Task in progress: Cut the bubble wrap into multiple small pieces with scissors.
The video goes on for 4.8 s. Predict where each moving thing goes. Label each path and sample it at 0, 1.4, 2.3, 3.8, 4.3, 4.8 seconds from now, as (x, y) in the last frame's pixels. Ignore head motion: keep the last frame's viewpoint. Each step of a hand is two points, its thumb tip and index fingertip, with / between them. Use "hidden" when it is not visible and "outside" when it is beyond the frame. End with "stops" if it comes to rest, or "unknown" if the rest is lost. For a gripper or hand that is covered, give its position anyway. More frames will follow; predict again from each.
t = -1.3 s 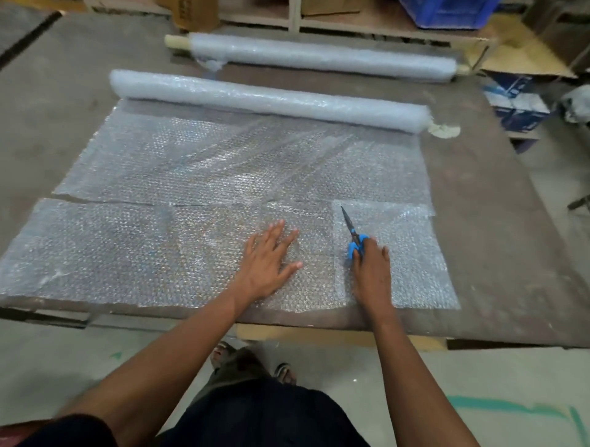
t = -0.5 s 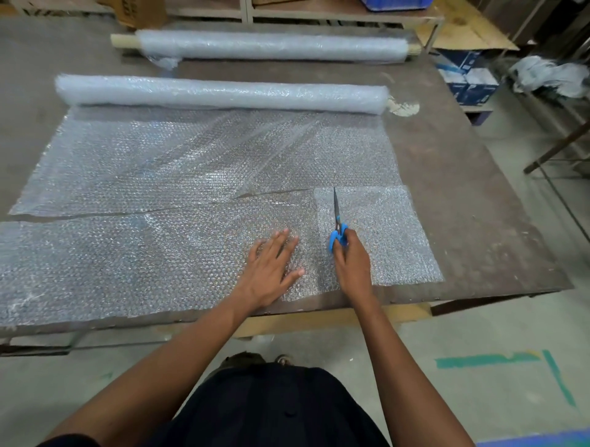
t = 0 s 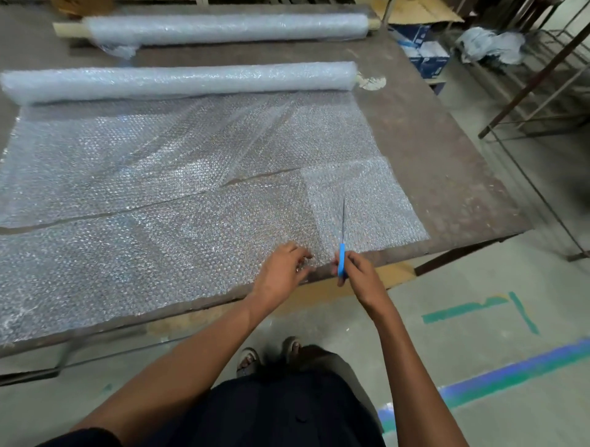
blue-handled scissors: (342, 241) (339, 290) (335, 281) (329, 256) (325, 249) (328, 248)
long bubble wrap strip: (184, 249) (200, 254) (200, 254) (197, 254) (195, 252) (195, 250)
left hand: (312, 267)/(309, 258) (321, 263)/(316, 262) (315, 259)/(311, 258) (307, 256)/(303, 257) (307, 260)/(303, 262) (295, 252)/(292, 257)
right hand: (338, 254)/(332, 267) (339, 293)/(334, 319) (333, 285)/(330, 310) (330, 257)/(326, 282) (324, 256)/(322, 275) (329, 249)/(326, 276)

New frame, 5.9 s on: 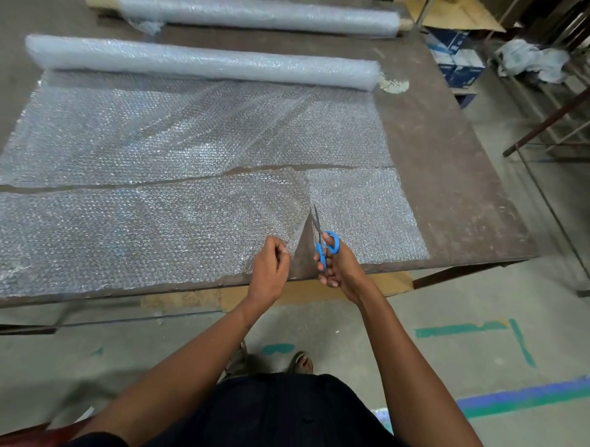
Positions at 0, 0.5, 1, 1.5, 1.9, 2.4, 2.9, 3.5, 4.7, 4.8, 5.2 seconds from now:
blue-handled scissors: (321, 235) (315, 221) (315, 216) (317, 213) (315, 206) (322, 208) (317, 201) (316, 192) (335, 195) (340, 195) (356, 199)
long bubble wrap strip: (184, 230) (181, 233) (175, 233) (172, 234) (166, 235) (164, 236) (159, 237) (155, 237) (155, 232) (154, 233) (161, 233)
left hand: (284, 250)/(283, 253) (285, 253)/(284, 255) (284, 252)/(284, 255) (281, 249)/(282, 254) (282, 249)/(282, 255) (280, 246)/(280, 254) (280, 248)/(280, 255) (279, 248)/(282, 255) (307, 222)/(300, 208) (305, 223)/(298, 202) (307, 236)/(292, 208)
right hand: (323, 235)/(316, 261) (315, 217)/(308, 241) (313, 220)/(310, 240) (318, 212)/(311, 238) (313, 207)/(309, 228) (319, 208)/(314, 232) (316, 200)/(309, 224) (313, 190)/(308, 212) (336, 201)/(343, 211) (341, 204)/(350, 211) (359, 209)/(371, 214)

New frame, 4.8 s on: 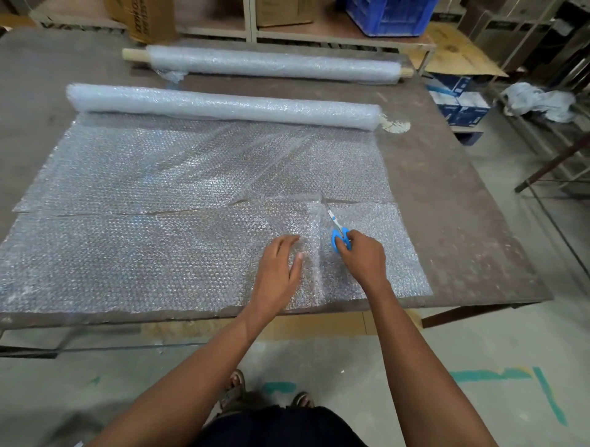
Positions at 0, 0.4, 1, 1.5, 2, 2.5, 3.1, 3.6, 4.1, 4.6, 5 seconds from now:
blue-handled scissors: (338, 229) (355, 234) (384, 248) (384, 248) (373, 222) (274, 231) (295, 222) (339, 205) (281, 229) (304, 231) (359, 225)
stack of small bubble wrap squares: (372, 250) (373, 253) (385, 258) (389, 258) (373, 245) (281, 247) (274, 241) (295, 224) (275, 253) (279, 248) (308, 235)
left hand: (302, 256)/(296, 235) (304, 269)/(291, 240) (337, 264)/(326, 243) (355, 262)/(344, 259) (344, 253)/(330, 208) (248, 265)/(247, 233) (255, 243)/(262, 218) (270, 224)/(283, 223) (241, 255)/(234, 231) (261, 244)/(271, 230) (287, 231)/(283, 223)
right hand: (339, 238)/(348, 245) (357, 244)/(369, 249) (385, 256)/(394, 257) (388, 258)/(395, 259) (367, 235)/(371, 240) (273, 247)/(282, 245) (289, 234)/(298, 242) (329, 216)/(332, 224) (276, 242)/(284, 245) (301, 245)/(305, 249) (347, 233)/(338, 237)

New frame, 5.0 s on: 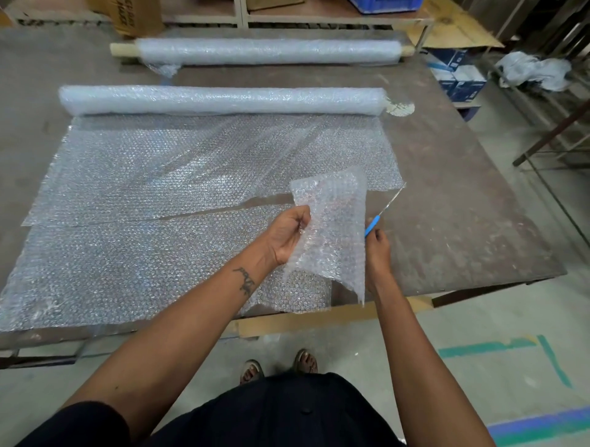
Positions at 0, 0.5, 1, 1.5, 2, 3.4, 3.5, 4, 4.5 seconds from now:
blue-handled scissors: (378, 217) (340, 226) (351, 214) (353, 215) (353, 203) (298, 233) (298, 234) (263, 241) (229, 293)
long bubble wrap strip: (171, 268) (171, 268) (171, 268) (171, 268) (171, 268) (171, 268) (171, 268) (171, 268) (187, 268)
stack of small bubble wrap squares: (329, 230) (279, 257) (291, 253) (296, 257) (298, 246) (296, 257) stops
left hand: (314, 230)/(309, 223) (243, 261)/(245, 240) (257, 256)/(252, 223) (261, 262)/(254, 231) (262, 253)/(243, 216) (284, 243)/(270, 210) (280, 242)/(263, 206) (225, 254)/(224, 240) (222, 312)/(219, 305)
right hand: (366, 225)/(357, 230) (333, 238)/(330, 244) (346, 225)/(346, 235) (349, 227)/(351, 231) (350, 217)/(354, 218) (303, 245)/(306, 235) (304, 245)/(307, 235) (264, 256)/(267, 260) (226, 295)/(217, 320)

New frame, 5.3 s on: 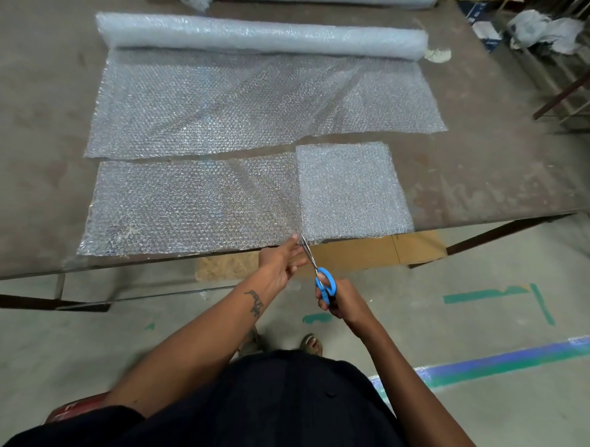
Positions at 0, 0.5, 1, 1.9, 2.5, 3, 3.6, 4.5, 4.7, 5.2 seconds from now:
blue-handled scissors: (318, 271) (320, 275) (309, 263) (304, 260) (307, 260) (304, 251) (304, 237) (305, 222) (304, 225) (302, 218)
left hand: (299, 237)/(300, 246) (301, 236)/(295, 247) (301, 239)/(298, 247) (300, 241)/(299, 251) (298, 240)/(302, 246) (298, 237)/(301, 249) (298, 236)/(304, 248) (293, 233)/(297, 240) (293, 232)/(295, 238) (286, 231)/(291, 240)
right hand: (317, 273)/(316, 297) (320, 278)/(315, 303) (309, 265)/(302, 288) (301, 265)/(295, 283) (308, 260)/(297, 284) (306, 253)/(296, 276) (301, 241)/(296, 261) (306, 217)/(296, 241) (307, 221)/(296, 244) (305, 214)/(293, 238)

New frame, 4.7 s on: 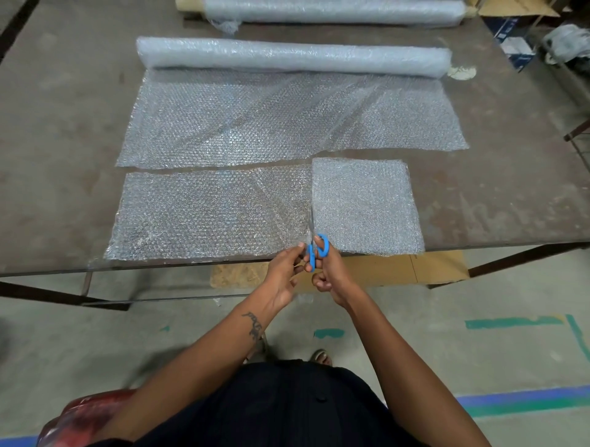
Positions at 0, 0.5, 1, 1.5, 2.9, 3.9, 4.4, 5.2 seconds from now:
blue-handled scissors: (314, 239) (313, 232) (312, 227) (309, 226) (310, 215) (312, 200) (308, 192) (305, 187)
long bubble wrap strip: (261, 211) (261, 209) (259, 208) (254, 208) (231, 209) (215, 209) (206, 209) (199, 209)
left hand: (303, 245)/(305, 250) (296, 243)/(301, 253) (292, 249)/(289, 237) (281, 242)/(278, 242) (267, 234)/(265, 237) (264, 233)/(259, 238) stops
right hand: (317, 235)/(306, 257) (315, 228)/(303, 251) (312, 224)/(303, 248) (307, 227)/(301, 247) (312, 212)/(302, 239) (310, 198)/(305, 221) (310, 192)/(301, 216) (305, 185)/(296, 209)

